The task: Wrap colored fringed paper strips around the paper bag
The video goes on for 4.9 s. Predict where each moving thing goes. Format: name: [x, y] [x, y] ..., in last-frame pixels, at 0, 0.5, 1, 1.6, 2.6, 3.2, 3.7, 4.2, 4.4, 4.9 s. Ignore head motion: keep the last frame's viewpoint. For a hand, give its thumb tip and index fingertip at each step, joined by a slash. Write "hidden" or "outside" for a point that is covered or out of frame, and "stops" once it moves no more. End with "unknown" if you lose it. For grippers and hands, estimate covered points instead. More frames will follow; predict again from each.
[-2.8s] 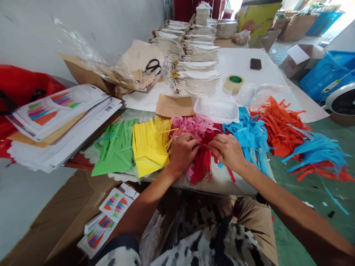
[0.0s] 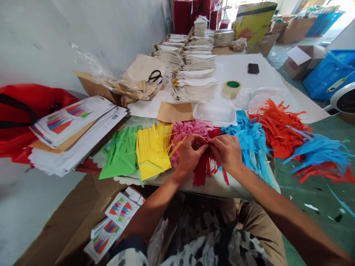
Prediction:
red fringed paper sheet: hidden hidden hidden hidden [207, 146] [210, 145] [225, 144] [299, 173] [328, 198] outside
left hand: [208, 144]/[204, 141] [207, 142]/[206, 142] [206, 142]/[206, 142] [207, 145]/[207, 144] [204, 143]/[204, 141] [203, 143]/[206, 139] [196, 143]/[201, 140] [238, 163]/[246, 156] [334, 218]/[334, 199] outside
right hand: [209, 143]/[208, 142] [214, 179]/[211, 181] [256, 247]/[246, 265] [209, 143]/[208, 141] [214, 146]/[211, 144] [218, 147]/[215, 147] [253, 149]/[252, 147] unknown

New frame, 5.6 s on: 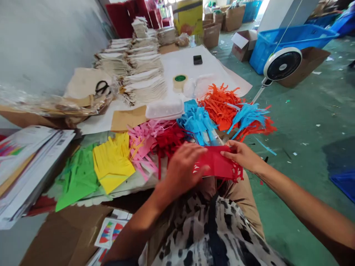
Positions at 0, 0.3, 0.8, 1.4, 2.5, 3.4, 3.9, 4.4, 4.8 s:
left hand: [204, 164]/[206, 150] [215, 174]/[221, 163] [207, 166]/[207, 167] [203, 157]/[201, 158] [200, 167]/[210, 168] [212, 165]/[217, 162] [203, 160]/[200, 162] [204, 157]/[201, 156] [193, 161]/[199, 163]
right hand: [218, 152]/[225, 151] [226, 160]/[224, 148] [227, 163]/[224, 164] [223, 156]/[229, 159] [227, 170]/[222, 163] [225, 167]/[223, 161] [226, 159]/[228, 162] [223, 158]/[226, 156] [229, 166]/[223, 162]

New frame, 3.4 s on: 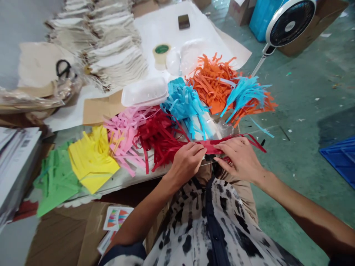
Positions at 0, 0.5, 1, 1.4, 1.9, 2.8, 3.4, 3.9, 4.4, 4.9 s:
red fringed paper sheet: [210, 147] [205, 147] [204, 147] [202, 148] [209, 148] [205, 146] [207, 146] [210, 144] [207, 144] [206, 144]
left hand: [203, 154]/[209, 150] [193, 150]/[190, 152] [194, 146]/[191, 145] [182, 152]/[189, 154] [202, 154]/[203, 154] [194, 144]/[190, 146] [201, 149]/[206, 148] [203, 150]/[204, 150] [202, 144]/[198, 145] [197, 143]/[195, 142]
right hand: [218, 155]/[216, 149] [218, 147]/[222, 149] [215, 146]/[219, 143] [222, 154]/[215, 150] [218, 153]/[216, 150] [216, 143]/[221, 146] [218, 152]/[209, 148] [216, 147]/[216, 147] [214, 144]/[216, 144] [217, 142]/[220, 142]

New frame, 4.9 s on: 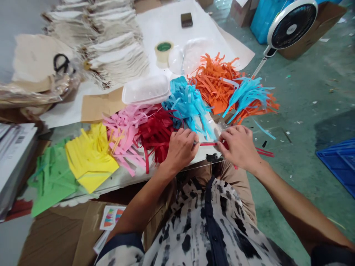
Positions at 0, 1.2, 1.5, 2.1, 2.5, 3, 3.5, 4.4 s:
red fringed paper sheet: [207, 144] [208, 144] [212, 144] [197, 153] [185, 161] [153, 155] [145, 155] [153, 157]
left hand: [198, 143]/[197, 142] [204, 145]/[206, 143] [212, 146]/[212, 147] [208, 148]/[203, 150] [195, 140]/[192, 144] [153, 134]/[153, 133] [146, 134]/[147, 135] [171, 150]/[171, 150]
right hand: [218, 143]/[222, 143] [213, 145]/[211, 143] [219, 142]/[213, 140] [208, 142]/[204, 146] [195, 136]/[192, 143] [151, 105]/[154, 110] [157, 93]/[158, 92] [172, 147]/[168, 147]

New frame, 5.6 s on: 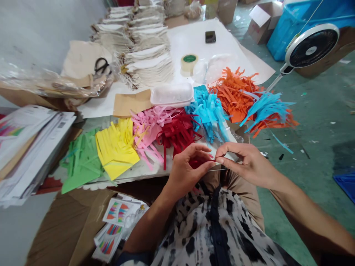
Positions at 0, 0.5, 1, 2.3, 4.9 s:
red fringed paper sheet: [204, 158] [207, 158] [232, 150] [255, 93] [255, 93]
left hand: [216, 164]/[212, 154] [222, 159]/[215, 153] [234, 153]/[229, 164] [164, 143]/[166, 141] [163, 140]/[166, 135]
right hand: [217, 160]/[218, 162] [220, 159]/[220, 158] [244, 142]/[245, 146] [172, 135]/[172, 136] [173, 161]/[172, 154]

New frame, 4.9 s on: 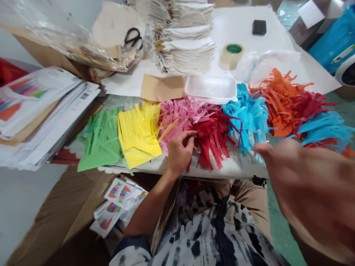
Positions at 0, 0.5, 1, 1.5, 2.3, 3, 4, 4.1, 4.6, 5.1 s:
red fringed paper sheet: hidden [203, 133] [203, 128] [211, 129] [346, 253] [261, 174] [254, 166] stops
left hand: [194, 138]/[198, 133] [194, 136]/[197, 132] [197, 131]/[197, 129] [193, 132]/[198, 131] [352, 251]/[324, 239] [248, 167]/[259, 146] [238, 166]/[238, 167] [236, 165]/[237, 165] [242, 159]/[236, 166] [245, 161]/[250, 157]
right hand: [219, 172]/[217, 162] [209, 135]/[203, 135] [209, 131]/[208, 132] [225, 137]/[226, 137] outside/[308, 180] [275, 169]/[276, 169] [272, 169]/[270, 175] [268, 167]/[268, 171] [265, 166]/[271, 173] [264, 166]/[268, 170]

